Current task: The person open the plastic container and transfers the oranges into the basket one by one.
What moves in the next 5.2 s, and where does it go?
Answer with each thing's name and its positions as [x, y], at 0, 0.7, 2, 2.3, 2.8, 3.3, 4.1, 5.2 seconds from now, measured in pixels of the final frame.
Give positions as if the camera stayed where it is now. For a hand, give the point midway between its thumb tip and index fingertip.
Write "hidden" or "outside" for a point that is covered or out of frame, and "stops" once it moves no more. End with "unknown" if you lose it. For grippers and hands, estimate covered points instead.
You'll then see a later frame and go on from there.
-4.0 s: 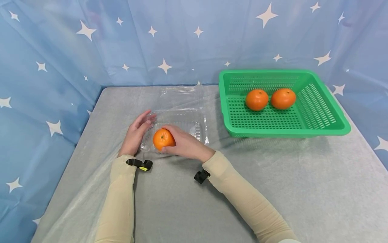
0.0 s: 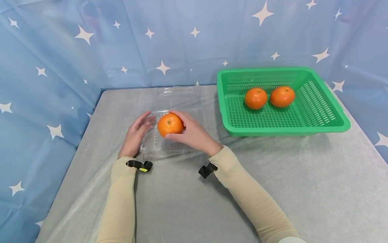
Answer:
orange: [170, 126] [177, 119] [194, 107] [199, 103] [206, 100] [214, 98] [226, 97] [250, 98]
right hand: [171, 123] [178, 117] [197, 103] [202, 99] [210, 96] [218, 92] [229, 92] [253, 93]

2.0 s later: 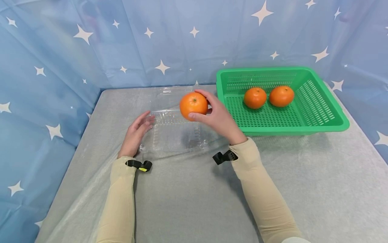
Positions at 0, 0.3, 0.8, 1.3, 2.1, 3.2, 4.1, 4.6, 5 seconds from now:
orange: [193, 107] [199, 103] [205, 100] [214, 97] [225, 97] [249, 97] [259, 99] [264, 104] [264, 107]
right hand: [196, 103] [202, 98] [209, 95] [217, 92] [228, 92] [253, 93] [262, 95] [264, 102] [266, 104]

